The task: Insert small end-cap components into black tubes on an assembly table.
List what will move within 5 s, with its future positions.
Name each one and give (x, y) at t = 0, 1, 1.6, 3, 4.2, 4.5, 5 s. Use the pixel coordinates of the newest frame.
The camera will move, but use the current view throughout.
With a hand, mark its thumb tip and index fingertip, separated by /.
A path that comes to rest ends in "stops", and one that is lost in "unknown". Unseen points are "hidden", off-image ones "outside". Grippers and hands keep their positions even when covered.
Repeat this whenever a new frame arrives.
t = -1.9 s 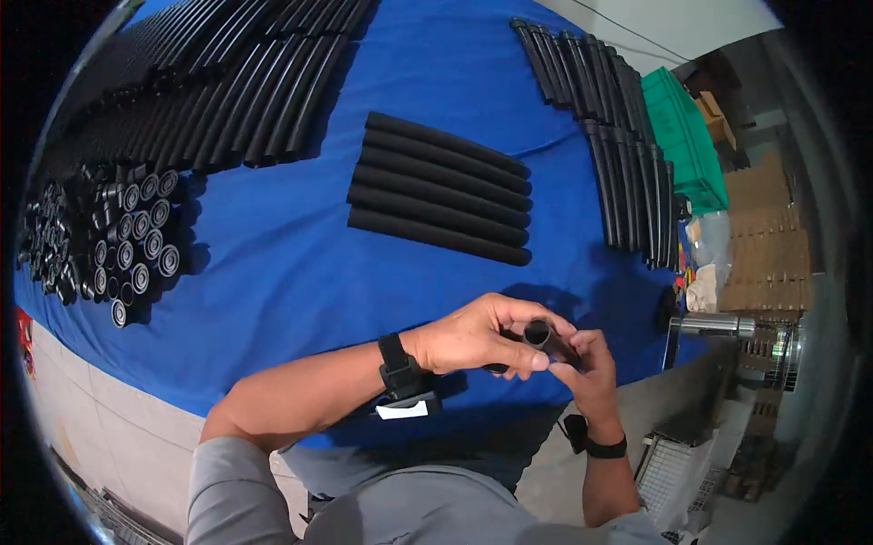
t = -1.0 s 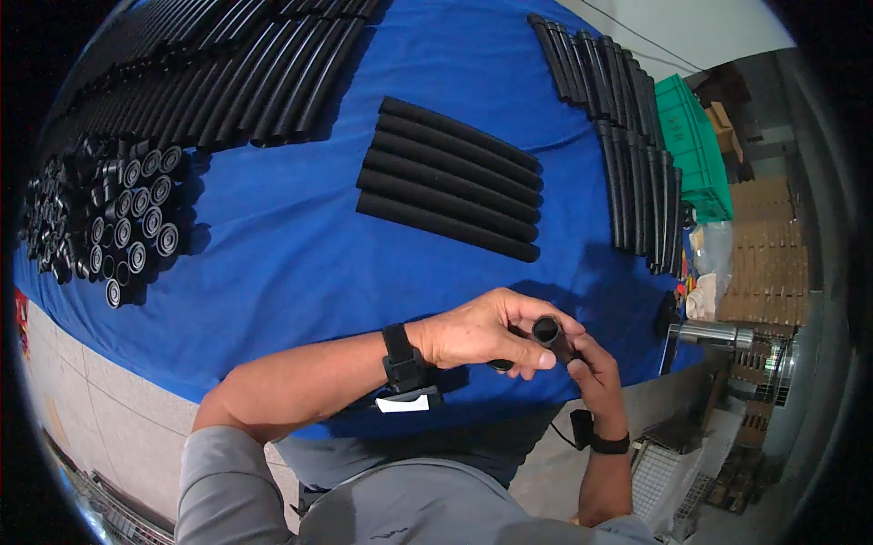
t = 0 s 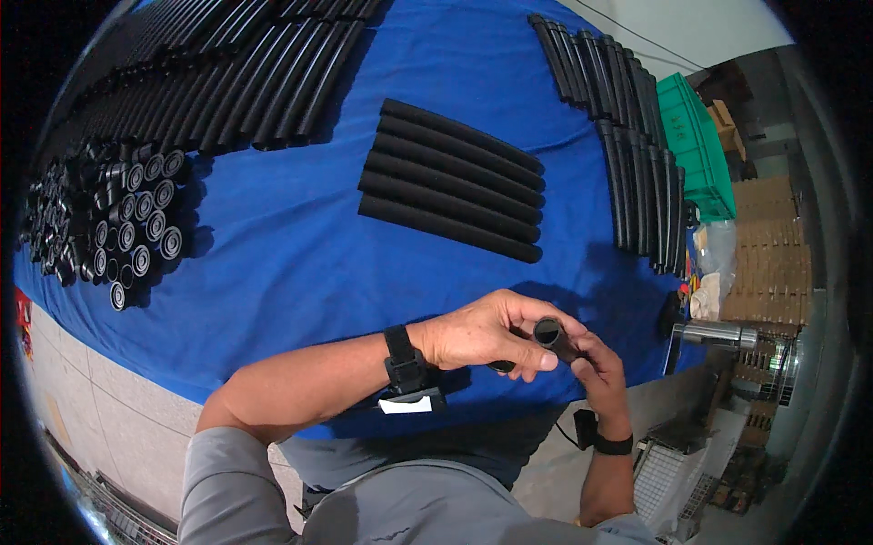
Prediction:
black tube: (562, 345) (566, 347) (565, 341) (572, 330) (573, 335) (554, 365) (529, 374)
black round end cap: (503, 365) (503, 366) (503, 362) (520, 317) (520, 317) (510, 294) (513, 307)
left hand: (554, 366)/(580, 335) (556, 368)/(582, 336) (555, 362)/(581, 330) (517, 304)/(545, 268) (522, 260)/(543, 309) (494, 232)/(525, 288) (516, 247)/(525, 306)
right hand: (563, 374)/(571, 339) (560, 367)/(570, 339) (564, 358)/(575, 331) (571, 352)/(553, 353) (578, 349)/(555, 349) (554, 407)/(540, 392) (541, 418)/(535, 380)

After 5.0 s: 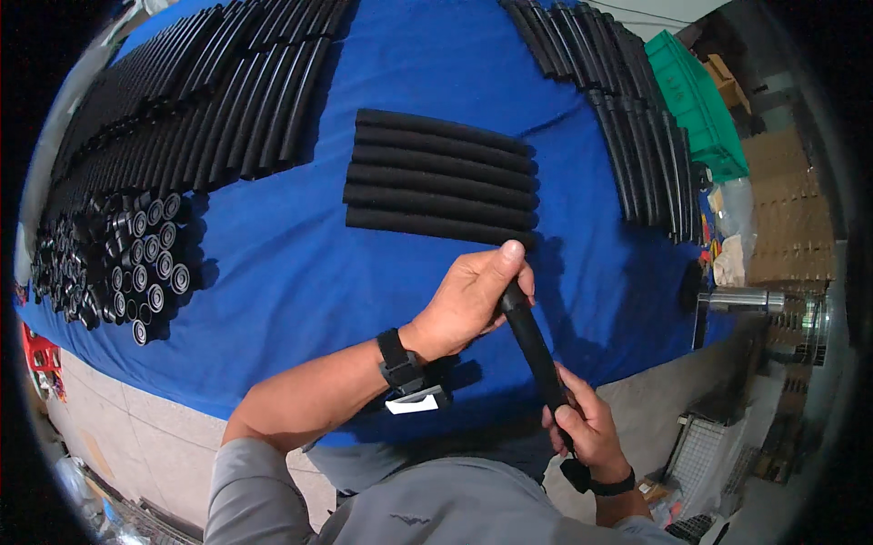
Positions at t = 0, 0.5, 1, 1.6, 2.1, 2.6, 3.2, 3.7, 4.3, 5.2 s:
black tube: (540, 365) (545, 365) (547, 355) (543, 357) (543, 361) (539, 355) (541, 352) (545, 348) (550, 346) (556, 346)
black round end cap: (513, 298) (511, 303) (508, 286) (499, 293) (500, 300) (495, 295) (482, 282) (493, 284) (508, 284) (517, 274)
left hand: (507, 237)/(527, 296) (516, 249)/(521, 298) (469, 216)/(540, 257) (532, 302)/(517, 302) (535, 312)/(519, 310) (527, 303)/(513, 303) (517, 284)/(501, 291) (524, 289)/(511, 294) (542, 288)/(526, 291) (554, 281)/(539, 280)
right hand: (559, 408)/(552, 369) (560, 410)/(559, 366) (562, 405)/(568, 362) (552, 404)/(564, 359) (560, 408)/(554, 370) (547, 405)/(550, 391) (544, 393)/(557, 368) (550, 393)/(556, 376) (565, 394)/(570, 381) (577, 387)/(575, 373)

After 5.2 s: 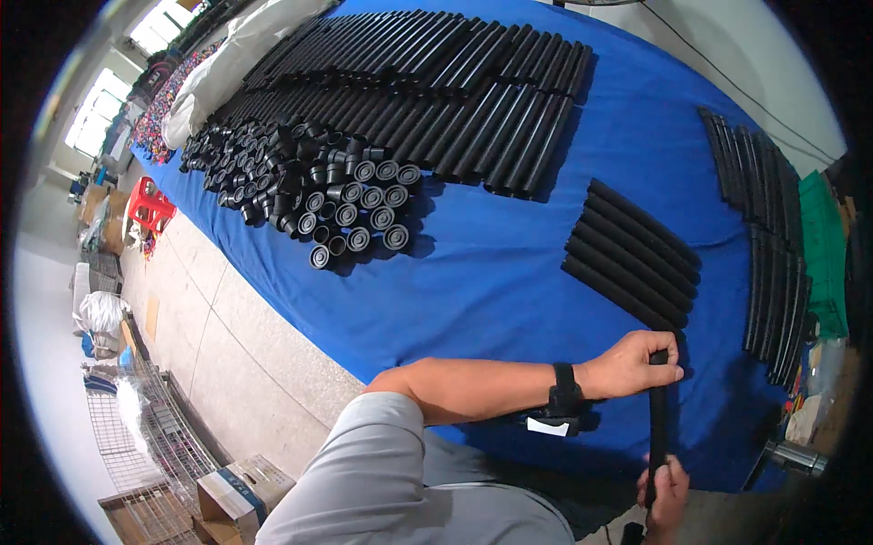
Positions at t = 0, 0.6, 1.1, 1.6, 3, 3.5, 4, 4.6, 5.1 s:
black tube: (659, 428) (661, 425) (670, 425) (793, 402) (801, 315) stops
black round end cap: (659, 358) (657, 356) (658, 359) (823, 376) (799, 271) (797, 266) hidden hidden hidden
left hand: (682, 374)/(672, 369) (683, 372)/(671, 370) (669, 386)/(679, 351) (658, 391)/(672, 364) (654, 389)/(667, 381) (660, 393)/(673, 387) stops
right hand: (653, 472)/(655, 462) (654, 473)/(657, 465) (630, 464)/(641, 456) (766, 397)/(772, 395) (773, 320)/(787, 318) (773, 330)/(783, 326) (747, 302)/(776, 284) (727, 301)/(758, 281) (726, 300)/(763, 281)

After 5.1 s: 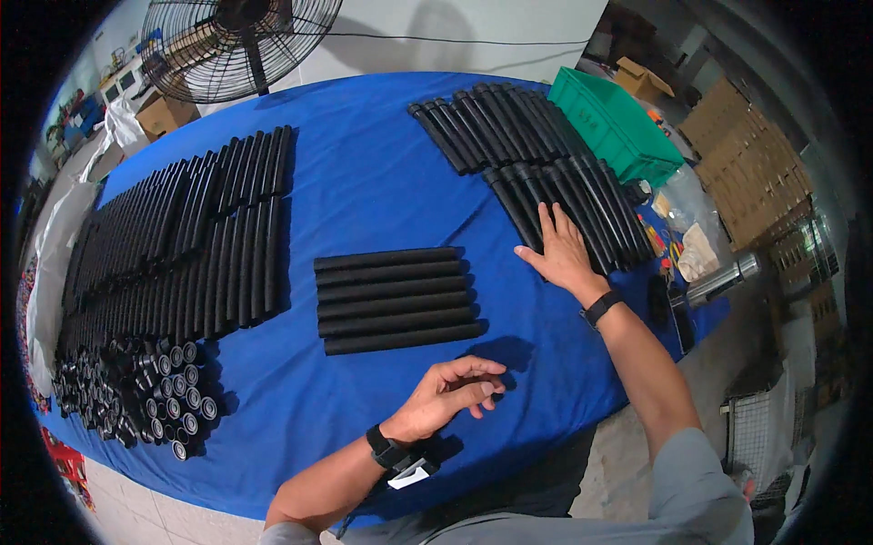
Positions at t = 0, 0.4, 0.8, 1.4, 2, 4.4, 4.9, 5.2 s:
black tube: (404, 339) (404, 339) (404, 339) (404, 339) (404, 339) (519, 370) (534, 394) (530, 388)
black round end cap: (209, 407) (209, 407) (209, 407) (209, 407) (209, 407) (459, 401) (449, 428) (446, 424)
left hand: (489, 387)/(502, 372) (493, 386)/(505, 370) (492, 387)/(505, 370) (490, 389)/(504, 372) (491, 386)/(503, 370) (486, 375)/(494, 351) (493, 423)/(520, 386) (492, 420)/(521, 384)
right hand: (520, 250)/(548, 205) (523, 250)/(547, 204) (522, 253)/(545, 206) (531, 248)/(530, 217) (523, 250)/(530, 214) (548, 395)/(552, 376) (538, 414)/(544, 375) (534, 406)/(536, 380)

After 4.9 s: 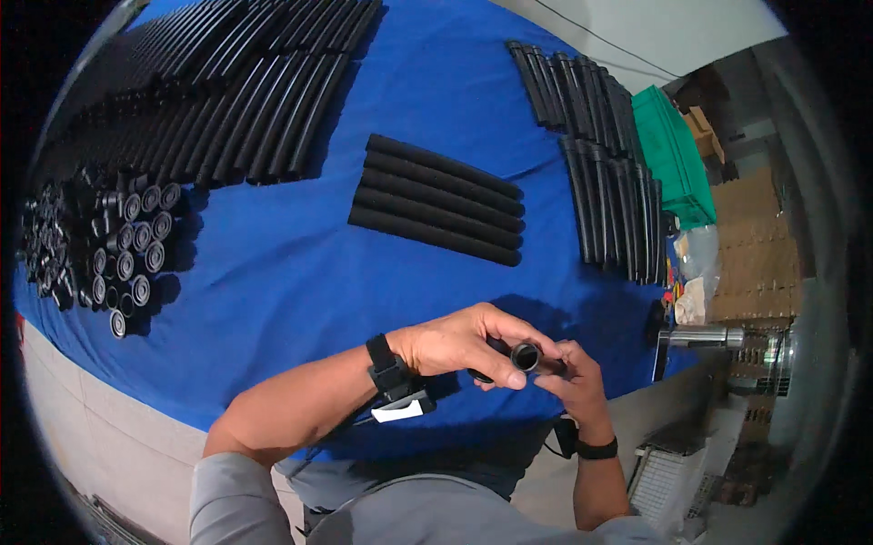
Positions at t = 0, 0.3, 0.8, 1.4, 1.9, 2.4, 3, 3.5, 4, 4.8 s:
black tube: (542, 362) (543, 356) (571, 340) (538, 345) (543, 339) (540, 336) (546, 359) (542, 346) (539, 340) (541, 368)
black round end cap: (482, 373) (480, 368) (482, 356) (483, 366) (485, 362) (484, 361) (481, 375) (483, 366) (485, 342) (488, 308)
left hand: (524, 381)/(554, 350) (526, 378)/(557, 349) (523, 345)/(545, 322) (525, 370)/(551, 332) (531, 361)/(552, 329) (532, 355)/(552, 325) (527, 382)/(558, 350) (530, 366)/(555, 335) (520, 315)/(540, 294) (478, 249)/(506, 295)
right hand: (532, 383)/(548, 347) (537, 374)/(544, 349) (547, 362)/(565, 339) (573, 357)/(549, 369) (541, 361)/(558, 336) (542, 379)/(548, 348) (546, 376)/(550, 351) (546, 379)/(552, 352) (549, 365)/(538, 366) (549, 404)/(540, 386)

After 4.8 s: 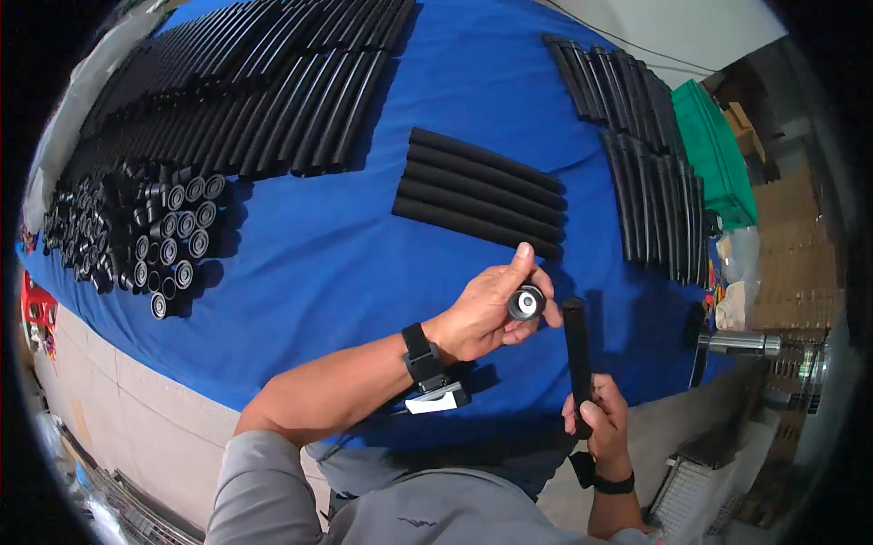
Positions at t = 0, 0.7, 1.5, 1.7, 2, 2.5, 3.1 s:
black tube: (578, 368) (576, 362) (548, 375) (547, 372) (546, 371) (554, 368) (540, 361)
black round end cap: (527, 302) (535, 298) (527, 312) (524, 317) (520, 317) (521, 301) (504, 296)
left hand: (520, 244)/(546, 290) (529, 244)/(551, 288) (537, 265)/(542, 306) (536, 270)/(530, 309) (531, 269)/(527, 305) (549, 302)/(541, 306) (538, 300)/(519, 306)
right hand: (584, 404)/(576, 386) (582, 398)/(576, 381) (563, 415)/(553, 379) (562, 411)/(555, 376) (558, 410)/(561, 371) (560, 408)/(567, 371) (545, 404)/(563, 361)

